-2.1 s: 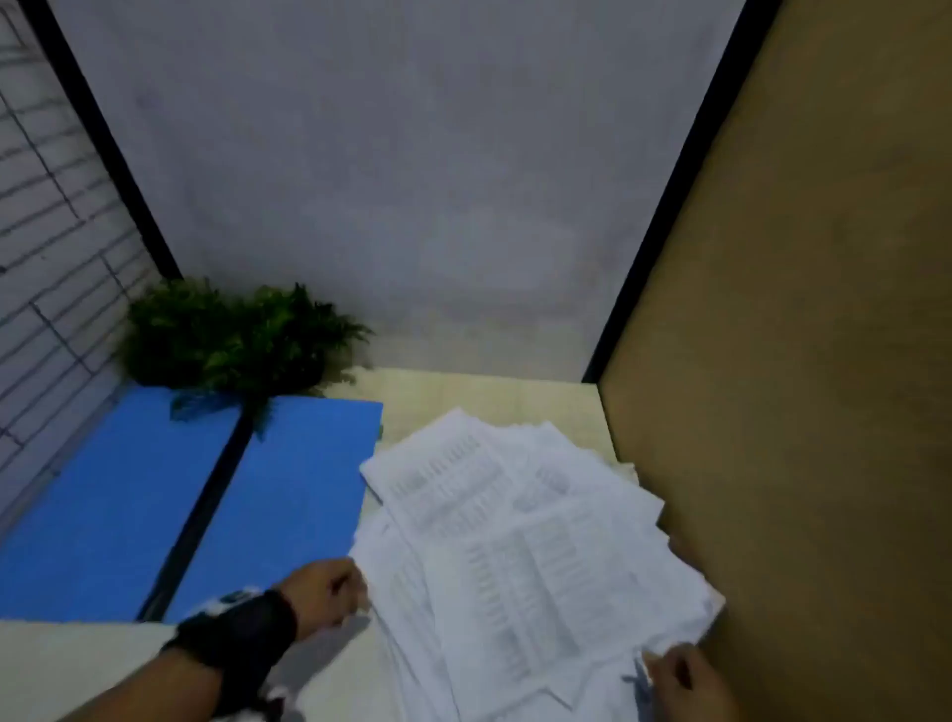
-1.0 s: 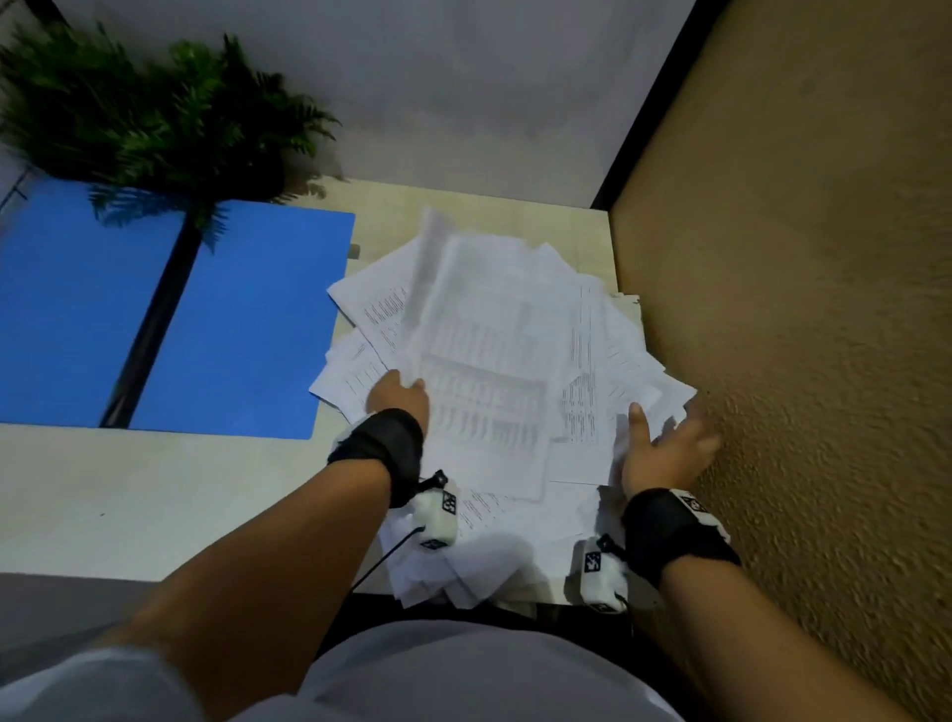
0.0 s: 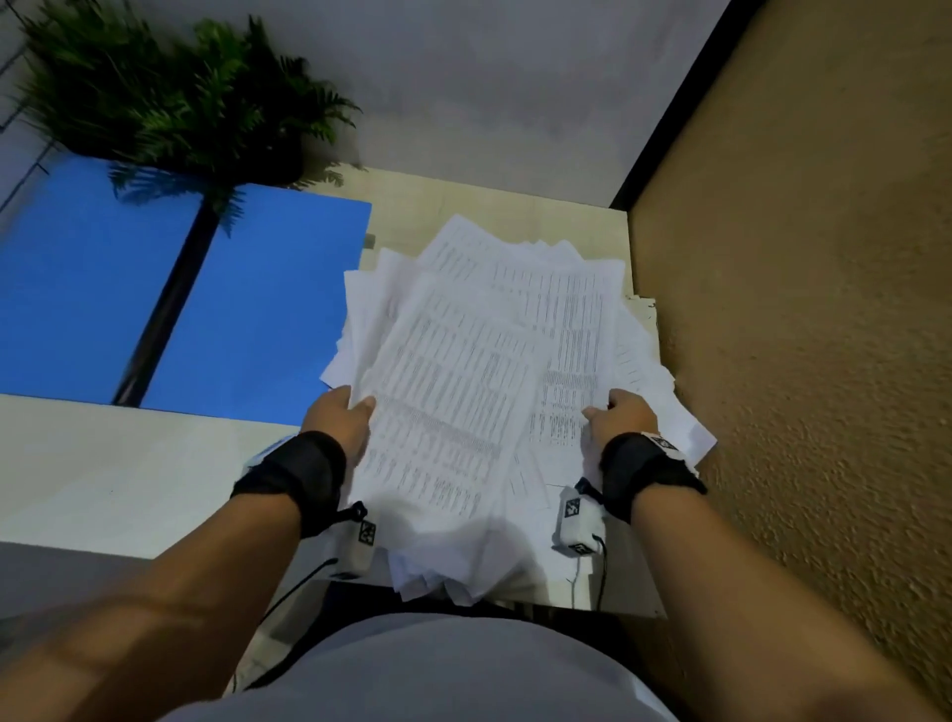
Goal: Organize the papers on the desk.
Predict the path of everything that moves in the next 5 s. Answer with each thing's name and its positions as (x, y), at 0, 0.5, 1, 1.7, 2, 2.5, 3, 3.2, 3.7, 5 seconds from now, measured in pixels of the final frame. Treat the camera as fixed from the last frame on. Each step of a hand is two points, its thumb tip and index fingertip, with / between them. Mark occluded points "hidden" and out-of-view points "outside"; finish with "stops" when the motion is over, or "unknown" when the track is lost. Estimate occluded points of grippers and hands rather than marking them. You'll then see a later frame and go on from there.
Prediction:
stack of printed white papers: (454, 399) (455, 415) (449, 429) (437, 415) (461, 411) (488, 417) (518, 344) (496, 357) (492, 352) (434, 434)
left hand: (369, 396)/(367, 408) (388, 429)/(380, 425) (391, 427)/(360, 420) (342, 423)/(339, 421) (351, 404)/(346, 390) (430, 393)/(434, 393) (377, 307)/(370, 307) (373, 341)/(372, 351) (423, 341)/(397, 328) (383, 431)/(377, 416)
right hand: (588, 414)/(589, 415) (550, 423)/(564, 413) (505, 461)/(499, 461) (581, 431)/(593, 437) (596, 409)/(590, 404) (519, 435)/(569, 401) (566, 379)/(577, 366) (553, 365)/(567, 377) (532, 396)/(568, 338) (614, 393)/(621, 388)

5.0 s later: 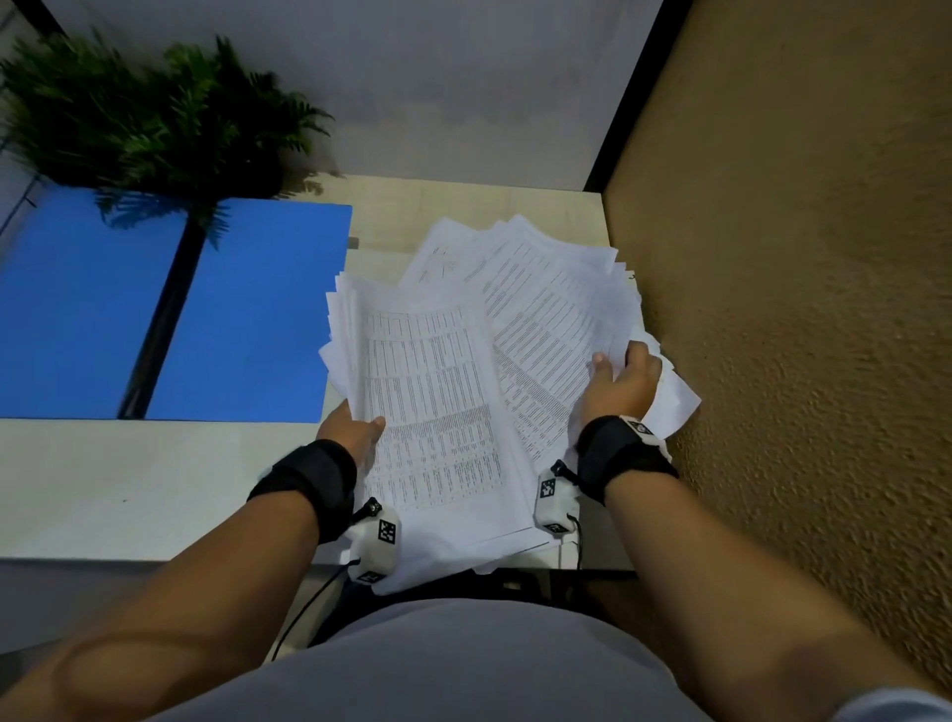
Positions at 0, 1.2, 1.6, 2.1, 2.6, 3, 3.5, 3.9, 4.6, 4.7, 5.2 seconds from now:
stack of printed white papers: (431, 417) (428, 418) (404, 441) (454, 421) (436, 419) (434, 418) (437, 418) (439, 422) (455, 417) (448, 425) (432, 419)
bunch of printed white sheets: (543, 327) (820, 106) (512, 369) hidden hidden hidden hidden hidden hidden hidden hidden
printed white sheet: hidden (575, 318) (575, 318) (575, 318) (560, 302) (553, 331) (537, 319) (653, 160) (458, 404) (441, 422) hidden
left hand: (382, 419)/(375, 407) (375, 435)/(373, 406) (368, 394)/(359, 391) (407, 416)/(383, 400) (397, 427)/(361, 409) (365, 425)/(355, 410) (375, 428)/(370, 410) (378, 431)/(376, 405) (393, 401)/(373, 404) (403, 410)/(376, 404) (371, 430)/(366, 409)
right hand: (600, 359)/(607, 354) (945, 117)/outside (560, 331)/(577, 302) (527, 378)/(526, 371) (576, 366)/(590, 375) (598, 393)/(602, 402) (556, 348)/(558, 350) (684, 243)/(688, 224) (538, 388)/(540, 391) (529, 399)/(538, 404) (552, 345)/(579, 357)

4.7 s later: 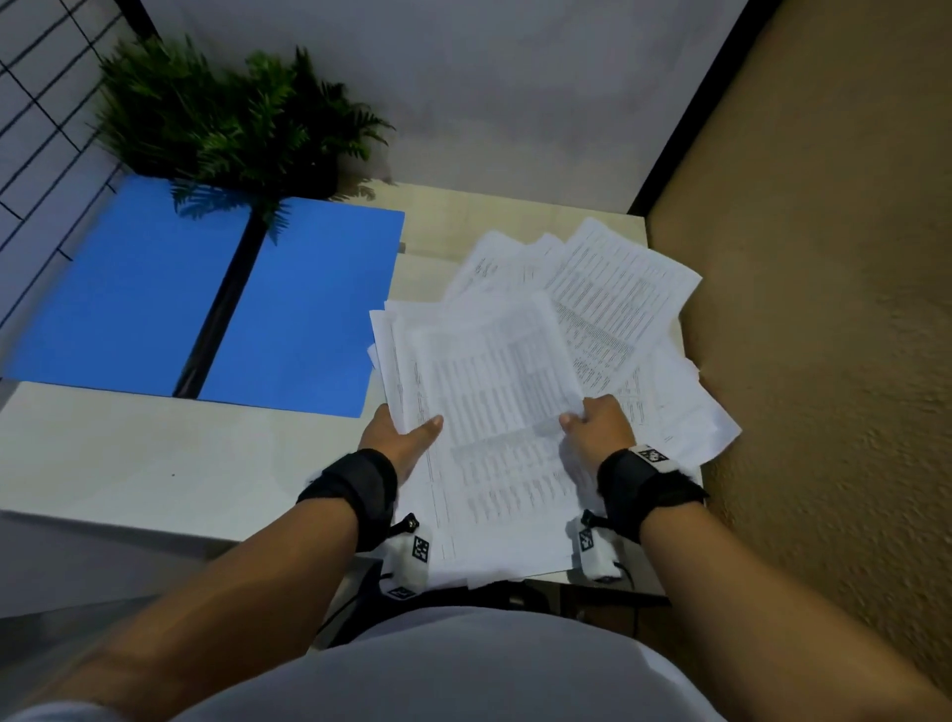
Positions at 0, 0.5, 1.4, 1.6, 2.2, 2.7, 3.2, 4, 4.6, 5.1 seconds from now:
stack of printed white papers: (483, 432) (466, 425) (470, 440) (490, 414) (440, 410) (444, 412) (459, 417) (479, 436) (490, 437) (456, 415)
bunch of printed white sheets: (617, 298) (604, 303) (623, 250) (507, 385) hidden hidden hidden hidden hidden hidden
printed white sheet: hidden hidden hidden (614, 309) (614, 309) (589, 298) (645, 293) (693, 311) (555, 429) hidden
left hand: (443, 412)/(414, 405) (407, 430)/(403, 409) (408, 418)/(400, 400) (406, 385)/(393, 393) (385, 431)/(374, 420) (393, 430)/(385, 411) (405, 427)/(394, 428) (438, 452)/(422, 414) (436, 387)/(403, 404) (408, 440)/(396, 420)
right hand: (566, 413)/(573, 419) (593, 362)/(617, 376) (698, 307)/(702, 292) (592, 397)/(594, 397) (556, 421)/(574, 410) (599, 426)/(596, 393) (588, 405)/(594, 389) (686, 367)/(672, 356) (561, 435)/(568, 435) (605, 425)/(614, 424)

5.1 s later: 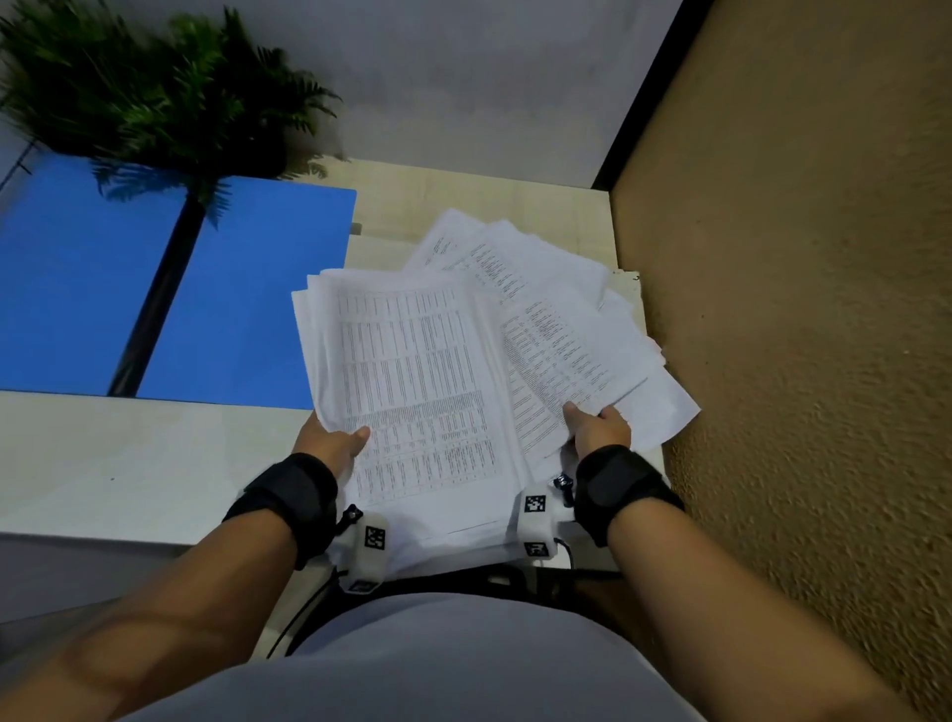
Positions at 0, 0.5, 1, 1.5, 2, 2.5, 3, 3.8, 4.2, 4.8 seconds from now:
stack of printed white papers: (416, 402) (406, 401) (412, 405) (420, 472) (449, 421) (446, 419) (434, 421) (437, 416) (435, 416) (420, 441)
bunch of printed white sheets: (565, 357) (531, 319) (576, 274) (554, 288) (471, 412) hidden hidden hidden hidden hidden
bunch of printed white sheets: hidden hidden hidden hidden hidden (579, 363) (579, 363) (561, 343) (684, 206) (505, 342)
left hand: (365, 430)/(354, 410) (361, 427)/(343, 407) (365, 434)/(352, 410) (368, 390)/(342, 394) (358, 410)/(352, 413) (374, 425)/(359, 416) (379, 433)/(362, 419) (383, 421)/(368, 410) (371, 422)/(362, 401) (372, 432)/(351, 374)
right hand: (567, 406)/(577, 404) (512, 350)/(538, 349) (612, 317)/(618, 321) (642, 283)/(656, 268) (530, 382)/(547, 372) (536, 382)/(525, 363) (572, 398)/(624, 390) (552, 379)/(563, 389) (722, 235)/(733, 224) (552, 321)/(553, 297)

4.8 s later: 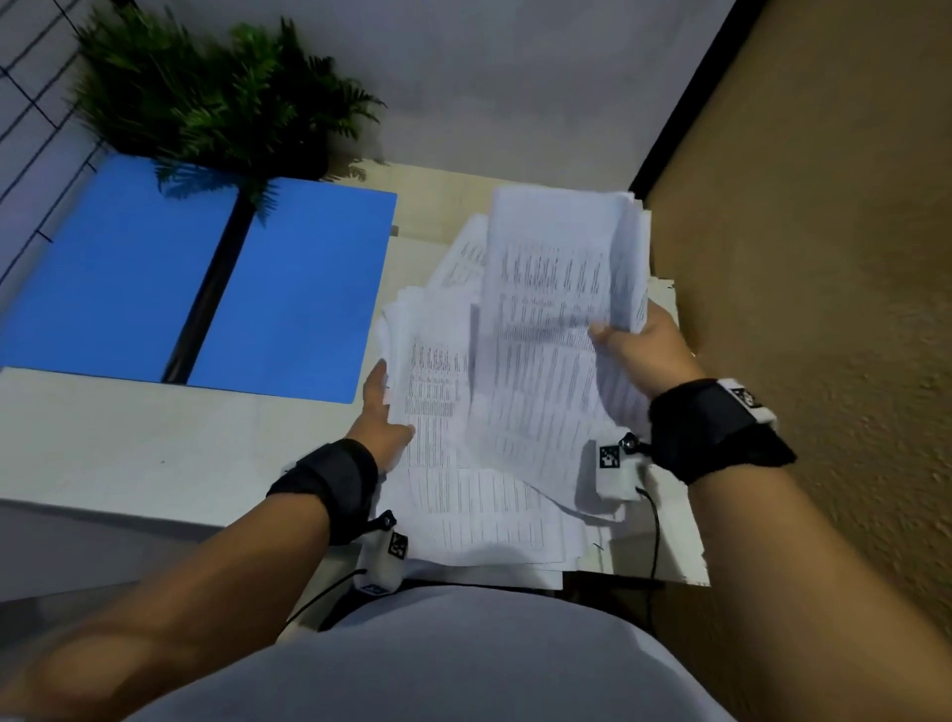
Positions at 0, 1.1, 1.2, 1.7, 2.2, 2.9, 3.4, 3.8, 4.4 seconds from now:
stack of printed white papers: (454, 439) (477, 420) (466, 412) (468, 399) (520, 402) (566, 411) (533, 388) (514, 399) (471, 412)
bunch of printed white sheets: (558, 342) (484, 411) hidden hidden hidden hidden hidden hidden hidden
left hand: (409, 428)/(389, 370) (440, 426)/(412, 394) (415, 422)/(399, 392) (414, 414)/(399, 403) (460, 406)/(442, 383) (450, 352)/(413, 319) (423, 433)/(431, 433) (472, 416)/(437, 396) (432, 440)/(417, 424)
right hand: (593, 325)/(595, 301) (532, 373)/(549, 378) (560, 366)/(578, 364) (585, 444)/(581, 441) (578, 423)/(586, 392) (625, 441)/(632, 420) (590, 410)/(602, 401) (577, 399)/(596, 402) (669, 405)/(670, 395)

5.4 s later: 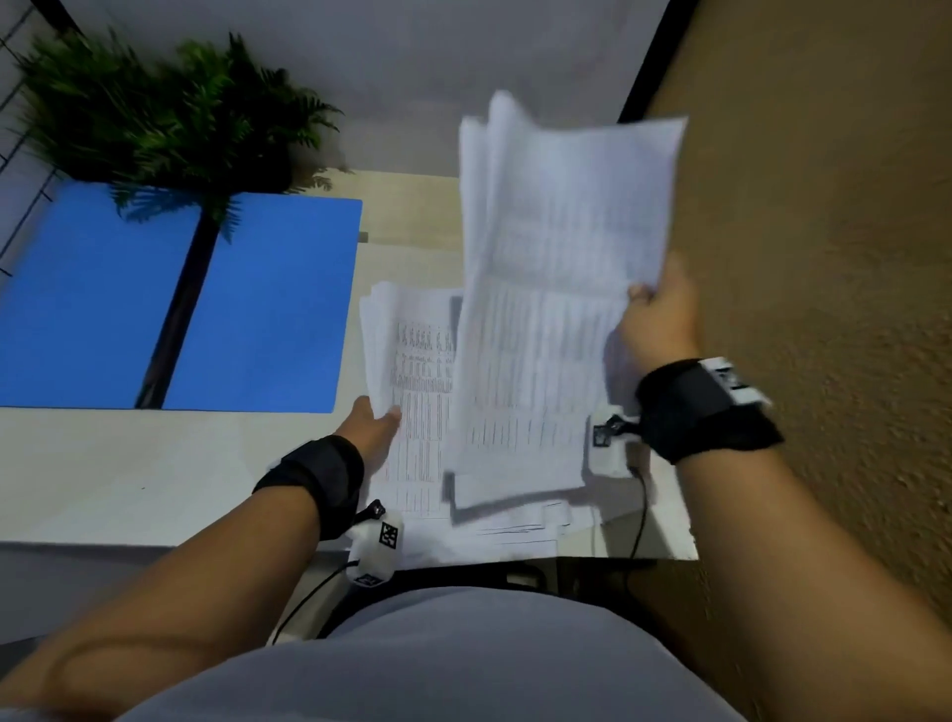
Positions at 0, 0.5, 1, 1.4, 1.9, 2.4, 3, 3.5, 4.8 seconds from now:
stack of printed white papers: (439, 432) (457, 411) (468, 410) (464, 412) (446, 439) (464, 410) (459, 414) (455, 415) (471, 415)
bunch of printed white sheets: (554, 283) (554, 283) (574, 298) (641, 288) (527, 277) (459, 393) hidden hidden hidden
bunch of printed white sheets: hidden hidden hidden hidden hidden (605, 337) (601, 341) (600, 356) (490, 437)
left hand: (405, 404)/(379, 400) (399, 434)/(363, 402) (405, 421)/(387, 418) (398, 420)/(382, 410) (391, 384)/(377, 403) (390, 401)/(371, 398) (421, 424)/(404, 402) (412, 420)/(403, 402) (405, 403)/(392, 401)
right hand: (645, 290)/(651, 244) (575, 358)/(619, 372) (599, 354)/(613, 347) (691, 311)/(687, 318) (653, 256)/(654, 256) (543, 376)/(533, 383) (593, 375)/(627, 367) (632, 401)/(652, 403) (571, 386)/(572, 386)

